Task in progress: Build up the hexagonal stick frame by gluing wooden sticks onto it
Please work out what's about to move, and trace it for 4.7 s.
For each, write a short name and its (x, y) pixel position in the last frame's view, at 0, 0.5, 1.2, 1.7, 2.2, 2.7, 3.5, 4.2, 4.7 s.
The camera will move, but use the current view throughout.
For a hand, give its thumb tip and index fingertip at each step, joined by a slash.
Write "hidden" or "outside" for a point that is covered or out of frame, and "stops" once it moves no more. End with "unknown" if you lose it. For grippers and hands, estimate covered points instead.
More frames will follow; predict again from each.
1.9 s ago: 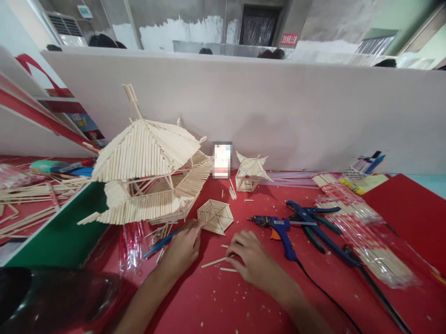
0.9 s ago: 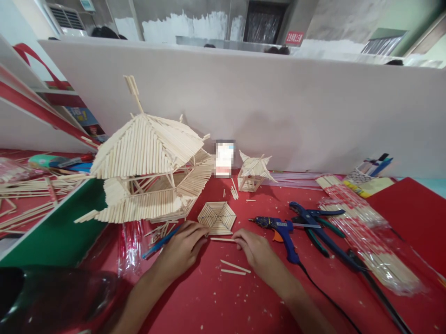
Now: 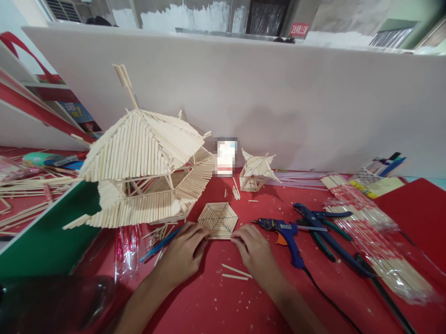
left hand: (205, 240)/(216, 234) (207, 239)/(216, 235) (208, 238)/(216, 233) (208, 238)/(215, 232) (208, 237)/(218, 230) (208, 238)/(217, 232) (209, 240)/(219, 226) (211, 248)/(216, 231) (216, 247)/(218, 229)

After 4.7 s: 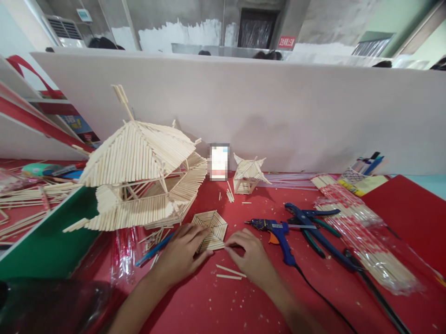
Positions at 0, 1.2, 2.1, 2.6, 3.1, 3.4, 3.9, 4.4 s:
blue pen: (156, 249) (156, 249) (156, 249) (172, 229) (181, 233) (245, 229) (242, 239) (241, 257)
right hand: (228, 245)/(225, 251) (228, 247)/(225, 249) (231, 250)/(227, 254) (168, 239)/(155, 231) (183, 241)/(185, 238) (247, 233)/(247, 230) (267, 257)/(252, 226) (239, 246)/(233, 240)

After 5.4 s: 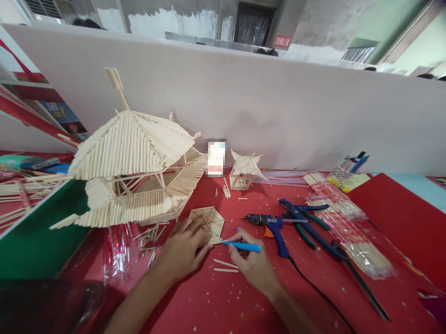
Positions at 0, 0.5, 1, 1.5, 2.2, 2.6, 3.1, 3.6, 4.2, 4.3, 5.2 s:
wooden stick: (217, 242) (217, 242) (221, 242) (222, 242) (221, 241) (221, 243) (220, 251) (213, 249) (217, 251) (222, 251) (212, 243)
blue pen: (242, 246) (243, 246) (249, 245) (248, 240) (249, 238) (252, 238) (243, 257) (247, 252) (242, 252) (240, 255) (162, 234)
left hand: (208, 242)/(210, 228) (208, 243)/(210, 228) (209, 243)/(209, 228) (208, 243)/(209, 227) (208, 243)/(208, 222) (207, 243)/(209, 223) (213, 264)/(226, 258) (209, 252)/(214, 249) (215, 259)/(219, 254) (218, 260)/(220, 258) (135, 251)/(141, 246)
right hand: (229, 244)/(229, 249) (230, 246)/(229, 249) (239, 239)/(230, 236) (243, 239)/(234, 231) (236, 240)/(233, 229) (236, 239)/(234, 229) (225, 271)/(225, 256) (241, 251)/(238, 249) (235, 254)/(234, 252) (234, 258)/(236, 254) (229, 242)/(227, 242)

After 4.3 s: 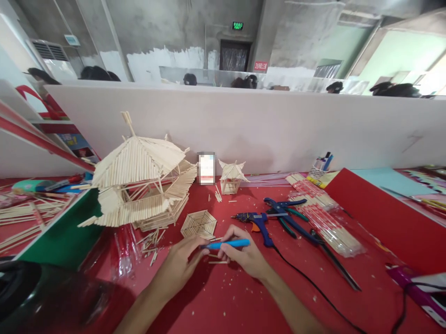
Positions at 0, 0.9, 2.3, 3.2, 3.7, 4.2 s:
wooden stick: (213, 241) (207, 241) (203, 250) (197, 242) (196, 248) (195, 248)
blue pen: (228, 244) (163, 237) (157, 246) stops
blue-handled cutting pliers: (288, 218) (288, 218) (286, 215) (277, 209) (227, 235) (226, 234)
left hand: (209, 248)/(212, 249) (141, 249)/(146, 248) (213, 251)/(215, 235) (209, 245)/(209, 223) (207, 250)/(208, 226) (206, 252)/(208, 227)
right hand: (221, 244)/(225, 243) (222, 239)/(220, 239) (266, 208)/(266, 189) (273, 210)/(266, 205) (228, 240)/(223, 242) (229, 239)/(222, 239)

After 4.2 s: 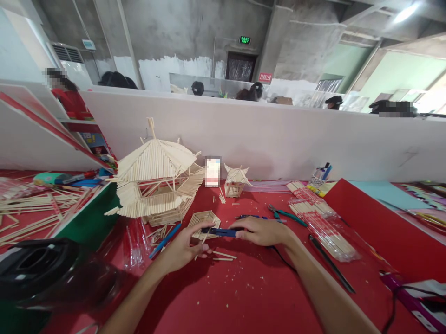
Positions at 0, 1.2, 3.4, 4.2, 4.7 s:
wooden stick: (202, 242) (202, 240) (180, 263) (210, 234) (212, 234)
blue-handled cutting pliers: (230, 233) (229, 233) (283, 216) (288, 224) (288, 224)
left hand: (213, 246)/(214, 225) (211, 246)/(213, 225) (176, 271)/(192, 259) (204, 237)/(207, 238) (202, 236)/(207, 238)
right hand: (234, 235)/(227, 236) (232, 236)/(224, 236) (278, 217)/(285, 212) (216, 232)/(214, 234) (222, 231)/(219, 235)

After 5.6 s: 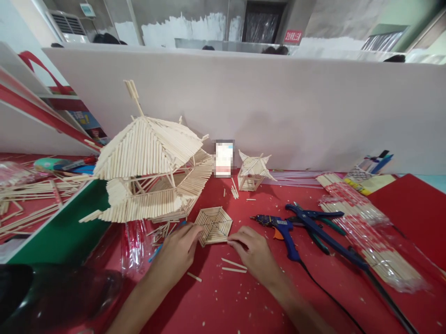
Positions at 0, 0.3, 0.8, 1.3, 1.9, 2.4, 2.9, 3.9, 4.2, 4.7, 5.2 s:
left hand: (196, 236)/(205, 234) (195, 239)/(210, 233) (205, 245)/(212, 234) (206, 245)/(212, 234) (206, 244)/(212, 234) (204, 244)/(209, 233) (205, 243)/(210, 235) (205, 242)/(210, 237) (202, 244)/(210, 236) (202, 245)/(210, 238) (198, 246)/(211, 239)

